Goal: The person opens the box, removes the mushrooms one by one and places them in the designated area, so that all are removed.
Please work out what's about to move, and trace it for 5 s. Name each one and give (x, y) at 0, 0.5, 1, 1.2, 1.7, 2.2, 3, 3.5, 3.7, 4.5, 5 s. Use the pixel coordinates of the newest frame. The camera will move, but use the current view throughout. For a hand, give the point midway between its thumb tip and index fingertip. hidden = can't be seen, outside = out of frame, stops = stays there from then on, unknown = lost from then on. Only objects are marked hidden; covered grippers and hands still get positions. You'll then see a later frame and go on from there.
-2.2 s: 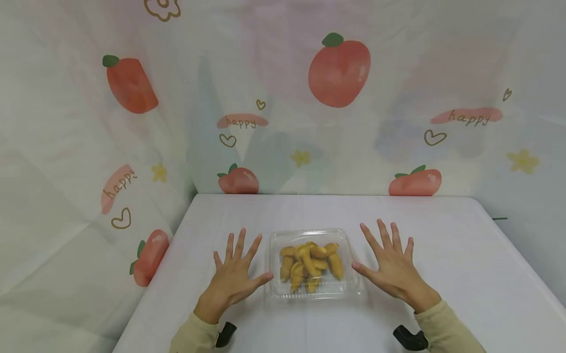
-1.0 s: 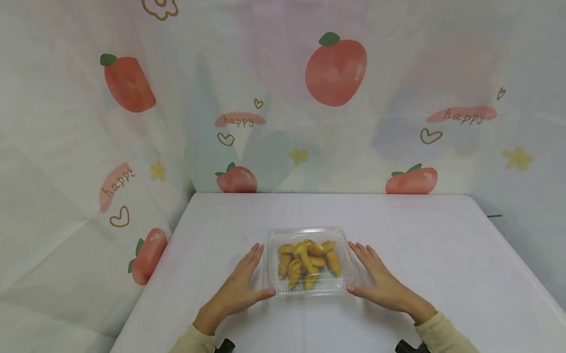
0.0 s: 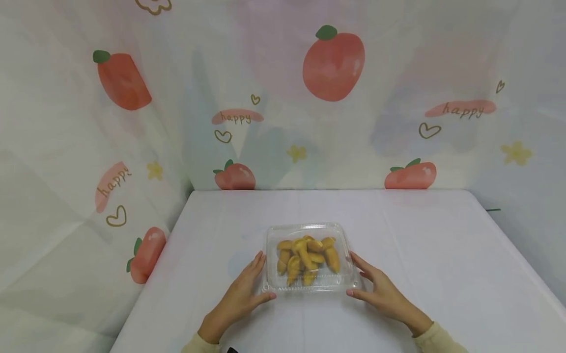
left hand: (280, 274) (280, 273) (279, 272) (279, 273) (278, 271) (277, 270) (278, 270) (277, 271) (278, 272) (274, 249) (270, 229)
right hand: (356, 270) (356, 269) (356, 270) (356, 270) (355, 271) (354, 272) (356, 271) (358, 270) (359, 269) (365, 247) (360, 225)

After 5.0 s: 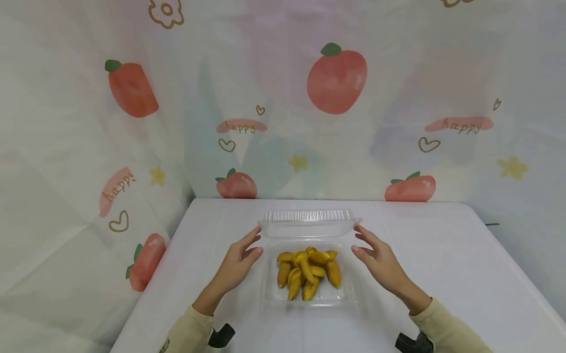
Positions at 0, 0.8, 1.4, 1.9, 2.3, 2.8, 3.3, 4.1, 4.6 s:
left hand: (272, 236) (277, 214) (276, 213) (278, 216) (279, 221) (277, 224) (269, 232) (276, 260) (280, 269)
right hand: (362, 235) (355, 213) (350, 213) (351, 217) (350, 219) (351, 223) (355, 222) (354, 225) (344, 235)

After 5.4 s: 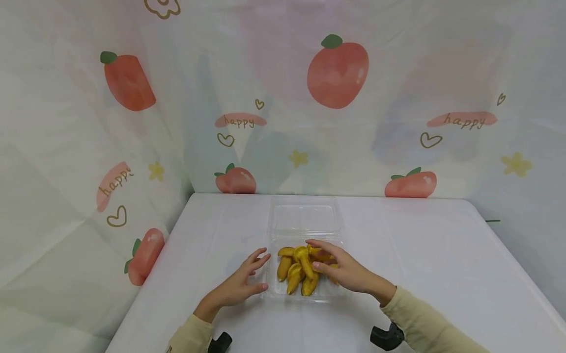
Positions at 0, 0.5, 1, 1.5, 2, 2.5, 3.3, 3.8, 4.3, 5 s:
yellow mushroom: (304, 260) (304, 260) (304, 260) (305, 259) (308, 253) (311, 247) (335, 235) (346, 231) (357, 231) (361, 241)
right hand: (319, 251) (312, 258) (311, 255) (310, 258) (317, 249) (320, 241) (342, 231) (355, 227) (366, 228) (371, 237)

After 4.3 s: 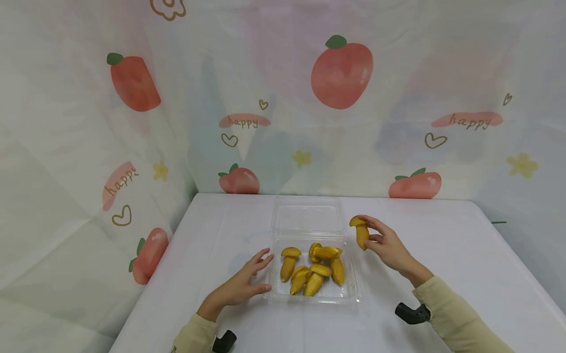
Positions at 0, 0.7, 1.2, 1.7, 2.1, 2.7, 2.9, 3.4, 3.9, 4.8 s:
yellow mushroom: (361, 231) (365, 242) (365, 246) (366, 246) stops
right hand: (370, 229) (375, 238) (374, 242) (374, 243) (375, 243) (383, 239) (382, 235) (367, 232) (352, 242) (336, 249)

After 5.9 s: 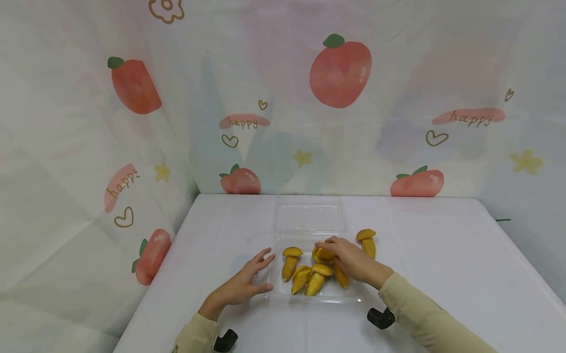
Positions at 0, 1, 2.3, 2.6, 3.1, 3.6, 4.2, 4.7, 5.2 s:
yellow mushroom: (325, 253) (339, 244) (368, 240) (377, 239) (385, 239) (391, 243) (387, 246) stops
right hand: (334, 250) (353, 230) (378, 231) (386, 231) (394, 232) (402, 238) (399, 241) stops

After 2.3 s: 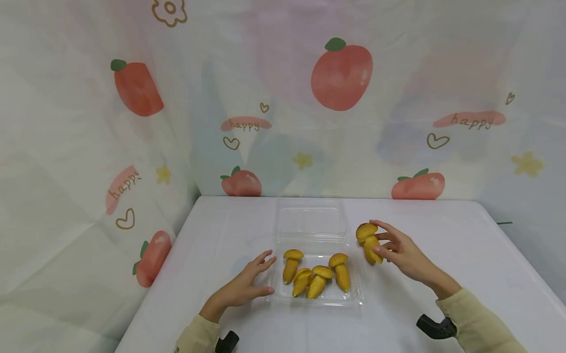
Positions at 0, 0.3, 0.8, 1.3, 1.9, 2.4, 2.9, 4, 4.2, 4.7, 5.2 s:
yellow mushroom: (370, 242) (379, 241) (387, 242) (392, 246) stops
right hand: (380, 234) (388, 234) (396, 235) (403, 241) (400, 243) (400, 244) (399, 244) (399, 243) (400, 243) (405, 240) (399, 236)

